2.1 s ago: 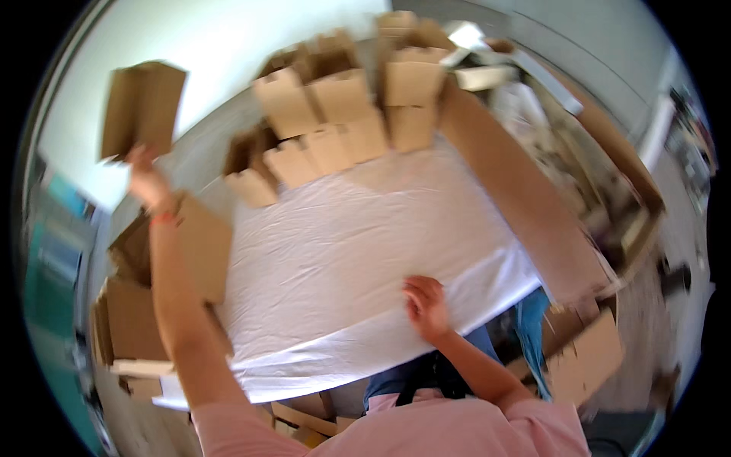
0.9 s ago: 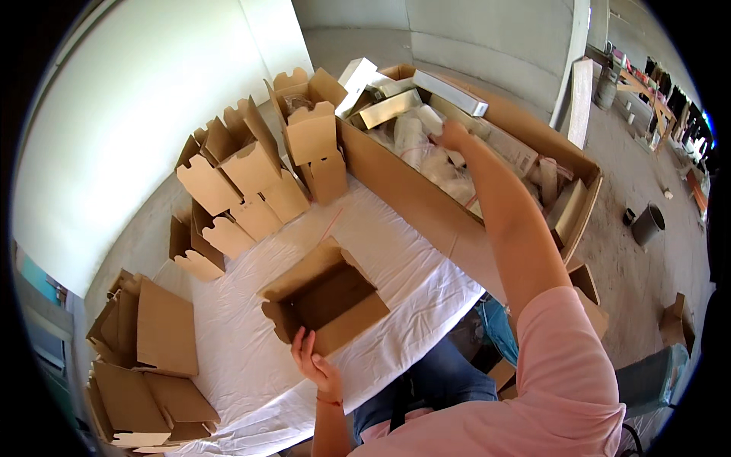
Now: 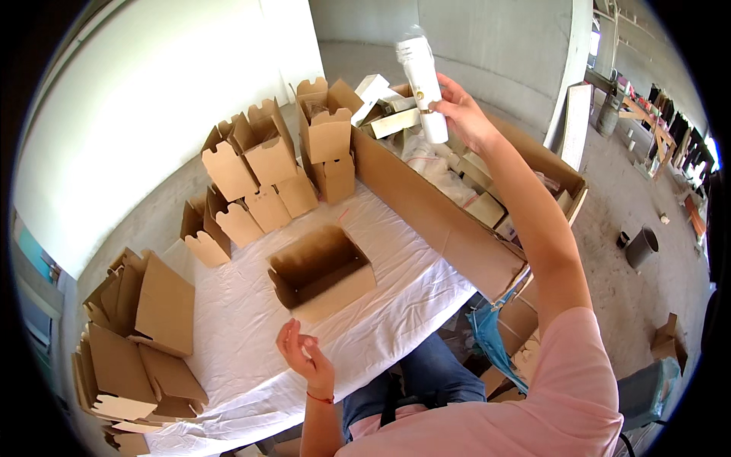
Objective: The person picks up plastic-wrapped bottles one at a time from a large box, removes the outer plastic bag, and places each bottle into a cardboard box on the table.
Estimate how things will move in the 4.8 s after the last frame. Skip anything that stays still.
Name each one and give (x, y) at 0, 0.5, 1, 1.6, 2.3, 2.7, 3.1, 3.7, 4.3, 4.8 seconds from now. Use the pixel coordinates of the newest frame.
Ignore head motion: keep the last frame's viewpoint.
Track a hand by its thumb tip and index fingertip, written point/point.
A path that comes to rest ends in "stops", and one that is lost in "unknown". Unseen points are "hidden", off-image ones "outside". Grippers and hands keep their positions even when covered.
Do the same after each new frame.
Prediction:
small open cardboard box: (321, 272) (321, 272) (321, 272) (321, 272) (321, 272) (321, 272) (321, 272) (330, 270) (342, 275) (287, 269)
white bottle in clear plastic: (424, 89) (399, 286) (392, 301) (374, 322) (373, 311) (377, 309) (391, 220) (331, 267) hidden hidden
left hand: (307, 339)/(299, 322) (367, 286)/(347, 269) (303, 350)/(281, 311) (369, 321)/(392, 303) (394, 342)/(397, 320) (405, 341)/(383, 314) (363, 337)/(320, 307) (327, 312)/(294, 271) (335, 316)/(299, 273) (295, 318)/(266, 298)
right hand: (428, 109)/(430, 78) (420, 319)/(431, 241) (407, 335)/(408, 286) (447, 342)/(435, 308) (413, 356)/(412, 353) (421, 357)/(416, 349) (370, 288)/(365, 251) (354, 269)/(348, 265) (346, 291)/(343, 284) (395, 246)/(391, 228)

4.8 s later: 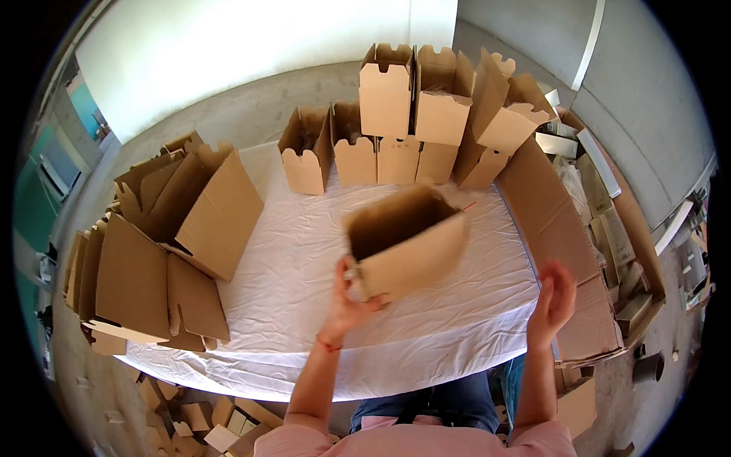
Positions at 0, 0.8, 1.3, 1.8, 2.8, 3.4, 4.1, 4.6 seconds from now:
small open cardboard box: (405, 242) (331, 89) (331, 102) stops
small open cardboard box: hidden hidden (165, 180) (148, 190) (443, 321) (447, 325) (458, 286) (474, 298)
left hand: (383, 296)/(355, 258) (353, 123)/(301, 119) (245, 160)/(226, 145) (153, 187)/(138, 174) (445, 356)/(443, 350) (407, 322)/(422, 284) (414, 305)/(402, 275) (421, 325)/(415, 299)
right hand: (539, 279)/(547, 261) (457, 333)/(455, 322) (461, 329)/(456, 319) (465, 322)/(458, 314) (526, 320)/(531, 311) (483, 321)/(485, 290) (568, 215)/(574, 196) (561, 246)/(558, 236)

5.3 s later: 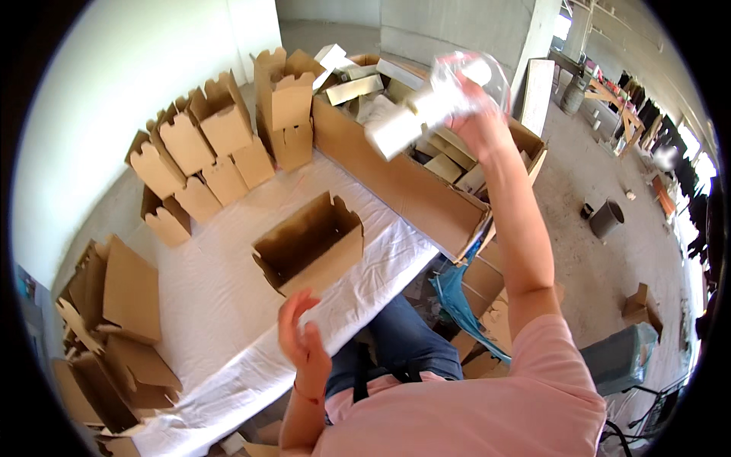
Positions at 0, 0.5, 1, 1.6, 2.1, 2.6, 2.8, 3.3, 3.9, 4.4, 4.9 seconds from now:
small open cardboard box: (308, 246) (308, 246) (308, 246) (308, 246) (308, 246) (308, 246) (308, 246) (308, 246) (308, 246) (328, 249) (300, 262)
white bottle with gold band: (425, 110) (378, 266) (340, 270) (403, 290) (386, 258) (418, 246) (408, 244) (389, 260) (353, 184) (320, 263) hidden
clear plastic bag: (466, 86) (425, 250) (418, 261) (392, 226) (399, 241) (417, 250) (414, 246) (391, 264) (357, 199) (320, 263) hidden
left hand: (311, 321)/(300, 291) (367, 290)/(379, 268) (327, 295)/(344, 275) (384, 312)/(393, 288) (388, 298)/(358, 271) (383, 314)/(383, 294) (404, 327)/(405, 322) (387, 314)/(376, 284) (314, 304)/(263, 277) (326, 292)/(278, 255) (294, 314)/(258, 278)
right hand: (457, 77)/(443, 77) (476, 209)/(422, 186) (454, 233)/(454, 218) (425, 220)/(419, 209) (396, 322)/(388, 310) (401, 325)/(405, 314) (415, 309)/(426, 299) (407, 338)/(411, 322) (339, 217)/(331, 175) (340, 254)/(334, 252) (311, 228)/(296, 208)

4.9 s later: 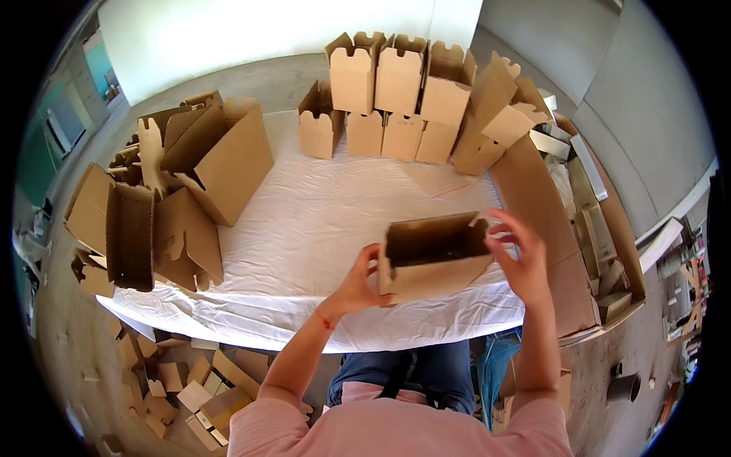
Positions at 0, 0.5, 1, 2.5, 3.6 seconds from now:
small open cardboard box: (436, 258) (266, 92) (309, 67) (302, 72) (302, 72)
small open cardboard box: (131, 236) (131, 236) (131, 236) (102, 213) (442, 258)
left hand: (395, 298)/(382, 243) (284, 135)/(241, 132) (329, 100)/(282, 86) (88, 253)/(86, 248) (405, 232)/(395, 233)
right hand: (486, 245)/(487, 220) (434, 314)/(444, 292) (419, 328)/(418, 314) (418, 323)/(419, 309) (487, 273)/(495, 266)

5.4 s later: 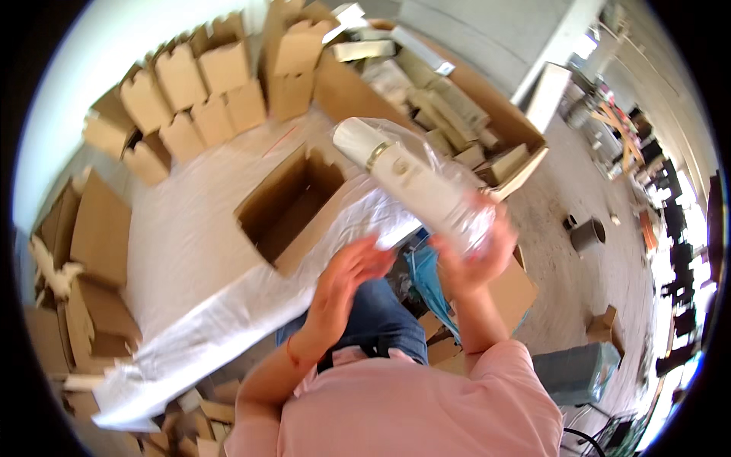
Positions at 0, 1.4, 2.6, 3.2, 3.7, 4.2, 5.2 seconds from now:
small open cardboard box: (292, 210) (292, 210) (305, 225) (315, 222) (316, 213) (151, 203) (151, 191)
white bottle in clear plastic: (409, 181) (341, 226) (306, 237) (301, 237) (309, 226) hidden hidden
left hand: (327, 294)/(349, 269) (352, 243)/(347, 214) (267, 254)/(259, 221) (296, 291)/(253, 233) (300, 273)/(266, 236) (178, 233)/(150, 241) (122, 361)/(113, 362)
right hand: (449, 220)/(482, 194) (374, 280)/(390, 245) (336, 228)/(307, 225) (307, 230)/(292, 219) (380, 209)/(379, 187) (324, 237)/(318, 218) (324, 238)/(318, 230)

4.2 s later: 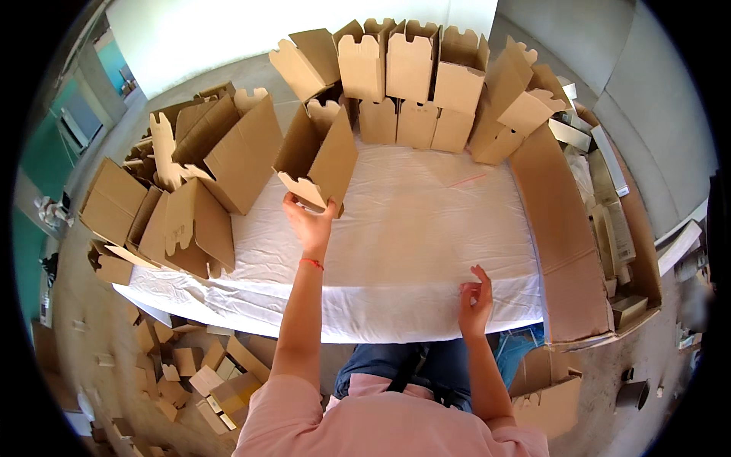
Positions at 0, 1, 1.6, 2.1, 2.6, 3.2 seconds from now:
small open cardboard box: (199, 228) (197, 232) (360, 268) (440, 257) (432, 258) (409, 280)
left hand: (330, 200)/(296, 191) (190, 271)/(179, 265) (317, 271)/(309, 285) (419, 253)/(406, 262) (397, 252)/(403, 247) (385, 291)/(377, 279)
right hand: (468, 287)/(474, 268) (465, 286)/(464, 276) (454, 290)/(464, 270) (473, 301)/(493, 263) (479, 301)/(493, 266) (562, 191)/(556, 177)

